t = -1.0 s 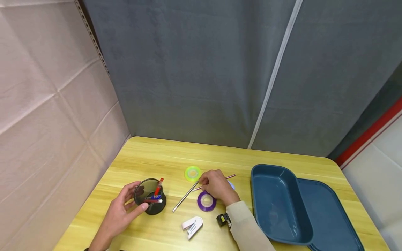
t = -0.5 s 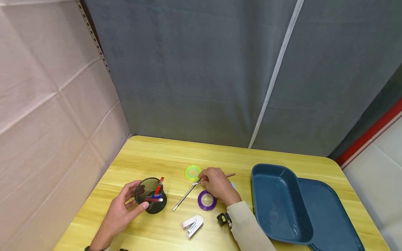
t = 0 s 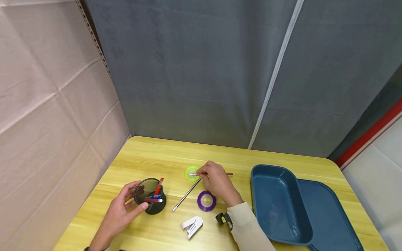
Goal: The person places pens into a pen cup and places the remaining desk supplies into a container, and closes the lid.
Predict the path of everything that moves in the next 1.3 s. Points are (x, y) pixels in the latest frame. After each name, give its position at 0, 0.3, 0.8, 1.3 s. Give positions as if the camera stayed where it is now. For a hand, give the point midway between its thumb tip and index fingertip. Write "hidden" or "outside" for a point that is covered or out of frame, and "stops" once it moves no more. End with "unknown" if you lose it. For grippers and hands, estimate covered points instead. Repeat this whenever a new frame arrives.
red pencil with white eraser: (211, 174) (203, 173) (197, 169) (193, 176)
right hand: (197, 177) (196, 174) (192, 169) (186, 166)

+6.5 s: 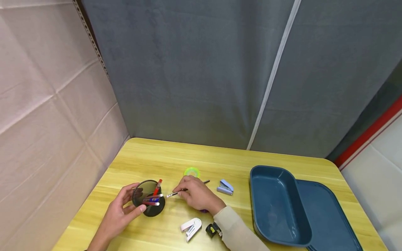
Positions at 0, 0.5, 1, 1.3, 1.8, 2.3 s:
dark striped pencil with white eraser: (188, 189) (186, 185) (183, 181) (180, 177) (180, 178) (174, 175)
right hand: (174, 194) (174, 187) (176, 182) (176, 178) (177, 172) (177, 173)

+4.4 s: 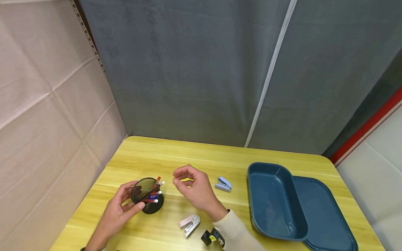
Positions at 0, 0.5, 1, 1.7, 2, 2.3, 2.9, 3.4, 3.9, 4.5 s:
left hand: (139, 194) (138, 193) (139, 192) (138, 192) (138, 192) (138, 192) (136, 190) (139, 189) (151, 188) (184, 194)
right hand: (172, 179) (182, 179) (188, 189) (201, 192) (205, 193) (206, 195) (207, 196) (215, 193) (230, 190) (251, 188)

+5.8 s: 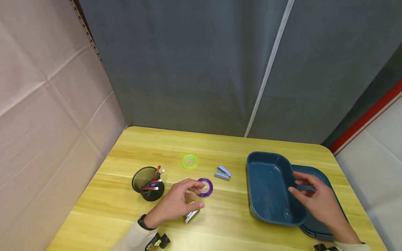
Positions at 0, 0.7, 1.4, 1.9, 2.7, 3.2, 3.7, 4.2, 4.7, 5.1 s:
white and pink mini stapler: (191, 214) (191, 214) (191, 210) (191, 211) (193, 209) (194, 208) (201, 203) (208, 195) (218, 190) (235, 191)
left hand: (204, 198) (200, 201) (194, 212) (196, 218) (194, 212) (196, 210) (201, 204) (209, 196) (219, 190) (235, 192)

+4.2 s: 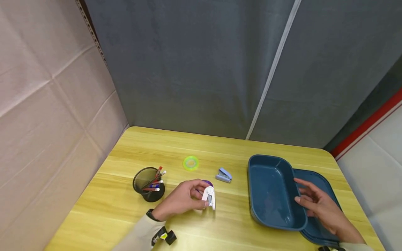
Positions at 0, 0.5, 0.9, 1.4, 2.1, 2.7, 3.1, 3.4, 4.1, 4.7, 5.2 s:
white and pink mini stapler: (209, 197) (220, 192) (236, 193) (255, 191) (259, 193) (263, 207) stops
left hand: (210, 199) (220, 193) (236, 194) (254, 192) (262, 192) (255, 189) (249, 185) (242, 180) (228, 172) (226, 173) (223, 176)

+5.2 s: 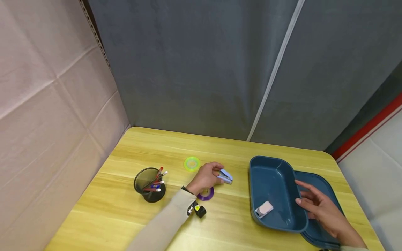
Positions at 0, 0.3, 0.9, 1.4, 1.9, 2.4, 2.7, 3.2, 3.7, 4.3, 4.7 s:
light blue mini stapler: (225, 176) (226, 177) (226, 176) (227, 175) (232, 173) (240, 172) (249, 173) (259, 178) (262, 185) (266, 185) (266, 185)
left hand: (224, 177) (225, 177) (225, 177) (225, 176) (229, 176) (238, 174) (247, 175) (259, 179) (262, 178) (257, 177) (251, 176)

